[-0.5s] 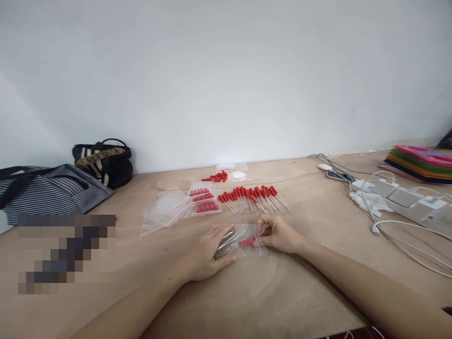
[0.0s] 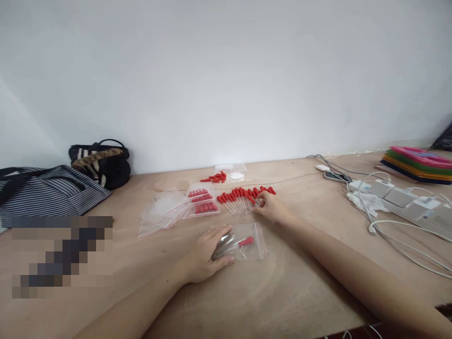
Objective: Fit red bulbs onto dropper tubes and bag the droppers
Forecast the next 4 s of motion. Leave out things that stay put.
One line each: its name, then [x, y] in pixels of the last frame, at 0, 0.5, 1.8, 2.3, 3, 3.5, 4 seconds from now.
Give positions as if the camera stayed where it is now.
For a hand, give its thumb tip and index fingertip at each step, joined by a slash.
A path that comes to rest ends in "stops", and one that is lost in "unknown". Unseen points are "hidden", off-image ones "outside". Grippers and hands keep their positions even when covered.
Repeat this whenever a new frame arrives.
dropper with red bulb: [276, 200] [271, 210] [231, 243] stops
dropper with red bulb: hidden [278, 199] [278, 199] [278, 200] [274, 226] [258, 238] [272, 218]
right hand: [256, 209]/[258, 200] [266, 202]/[269, 184] [257, 228]/[258, 222] [275, 199]/[278, 197] [276, 207]/[277, 204] [269, 219]/[264, 218] [284, 202]/[284, 206]

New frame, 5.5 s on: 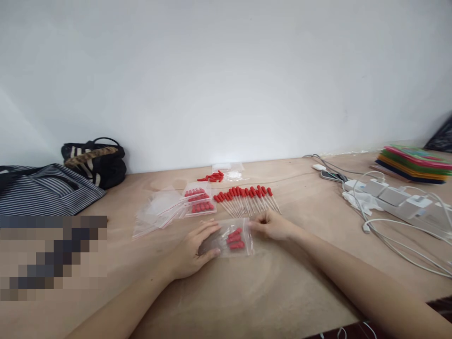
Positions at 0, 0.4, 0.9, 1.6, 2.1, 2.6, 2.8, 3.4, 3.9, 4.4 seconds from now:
dropper with red bulb: [273, 200] [273, 200] [276, 199] [273, 209] [261, 215] [257, 218] [258, 215] [231, 229] [224, 233] [226, 230]
right hand: [250, 222]/[259, 232] [273, 200]/[277, 195] [274, 196]/[276, 193] [272, 201]/[278, 195] [265, 205]/[269, 205] [262, 207]/[264, 208] [263, 207]/[266, 208] [240, 222]/[242, 223] [238, 228]/[236, 226] [259, 207]/[260, 210]

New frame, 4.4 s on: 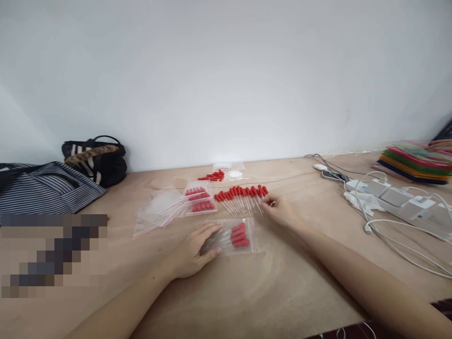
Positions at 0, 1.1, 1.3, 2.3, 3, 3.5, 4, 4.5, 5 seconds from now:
clear zip bag: [228, 237] [227, 238] [227, 236] [227, 236] [227, 235] [225, 235] [222, 234] [220, 235] [214, 232]
dropper with red bulb: [270, 199] [271, 205] [264, 217] [261, 244] [248, 241] [234, 242] hidden hidden hidden
left hand: [219, 250]/[223, 227] [219, 250]/[223, 229] [219, 247]/[221, 228] [218, 248]/[222, 228] [218, 248]/[222, 229] [219, 247]/[222, 227] [219, 246]/[222, 225] [217, 245]/[222, 225] [229, 258]/[235, 251]
right hand: [260, 206]/[261, 209] [266, 205]/[268, 201] [258, 214]/[261, 216] [258, 230]/[259, 232] [261, 245]/[262, 241] [251, 241]/[250, 240] [241, 248]/[246, 242] [234, 248]/[243, 244] [243, 242]/[235, 222]

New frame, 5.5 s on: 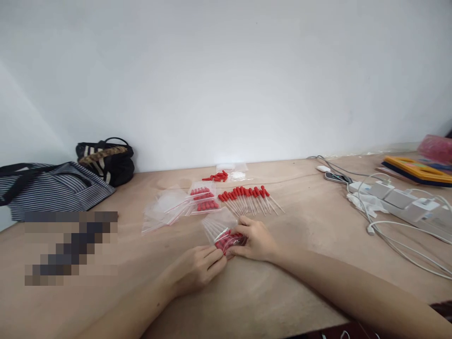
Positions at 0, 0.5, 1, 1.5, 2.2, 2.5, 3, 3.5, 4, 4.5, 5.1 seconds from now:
clear zip bag: [224, 233] [219, 236] [218, 233] [219, 229] [220, 227] [219, 226] [221, 224] [221, 225] [220, 225] [186, 172] [194, 188]
left hand: [222, 263]/[226, 262] [204, 262]/[211, 261] [209, 253]/[214, 256] [208, 247]/[211, 252] [214, 243]/[218, 246] [216, 243]/[220, 245] [224, 238]/[228, 241] [221, 237]/[209, 249] [210, 237]/[222, 235] [185, 167]/[188, 167] [194, 192]/[193, 186]
right hand: [228, 254]/[232, 238] [231, 257]/[229, 236] [239, 238]/[235, 238] [241, 233]/[241, 239] [243, 233]/[242, 238] [239, 234]/[238, 237] [232, 236]/[233, 238] [238, 230]/[240, 235] [238, 238]/[245, 236] [244, 231]/[246, 231] [245, 230]/[246, 230]

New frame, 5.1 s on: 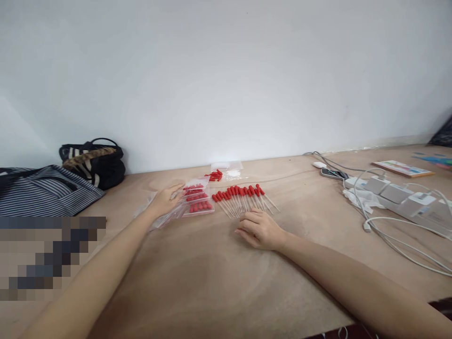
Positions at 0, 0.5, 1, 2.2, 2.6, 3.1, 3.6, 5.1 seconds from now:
clear zip bag: hidden [157, 209] [205, 242] [209, 244] [209, 244] [209, 244] [209, 244] [223, 240]
left hand: [186, 194]/[186, 187] [160, 207]/[161, 213] [229, 250]/[224, 251] [245, 268]/[234, 221] unknown
right hand: [238, 233]/[240, 232] [238, 234]/[239, 233] [246, 232]/[249, 232] [247, 245]/[240, 242] [247, 246]/[241, 242] [244, 259]/[234, 242] [231, 245]/[236, 242] [253, 208]/[255, 208]

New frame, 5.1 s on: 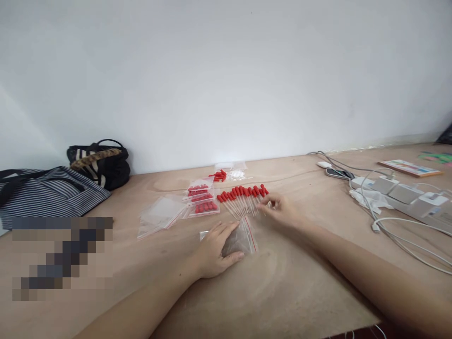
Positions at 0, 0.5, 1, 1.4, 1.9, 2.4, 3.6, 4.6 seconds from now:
clear zip bag: [230, 240] [230, 239] [230, 240] [230, 240] [228, 241] [233, 244] [239, 242] [240, 242]
dropper with red bulb: [269, 197] [269, 198] [272, 203] [254, 223] [232, 243] [232, 243] [236, 238] [236, 238]
dropper with red bulb: [274, 199] [274, 199] [274, 199] [274, 199] [274, 199] [274, 199] [279, 216] [242, 240]
left hand: [242, 255]/[241, 223] [241, 255]/[241, 225] [242, 255]/[242, 225] [242, 255]/[242, 224] [244, 256]/[244, 227] [228, 260]/[228, 229] [233, 256]/[236, 230] [233, 256]/[235, 231]
right hand: [259, 208]/[261, 208] [260, 190]/[265, 185] [273, 192]/[274, 185] [259, 216]/[263, 212] [248, 238]/[246, 235] [250, 240]/[254, 237] [279, 204]/[279, 197] [258, 238]/[253, 241]

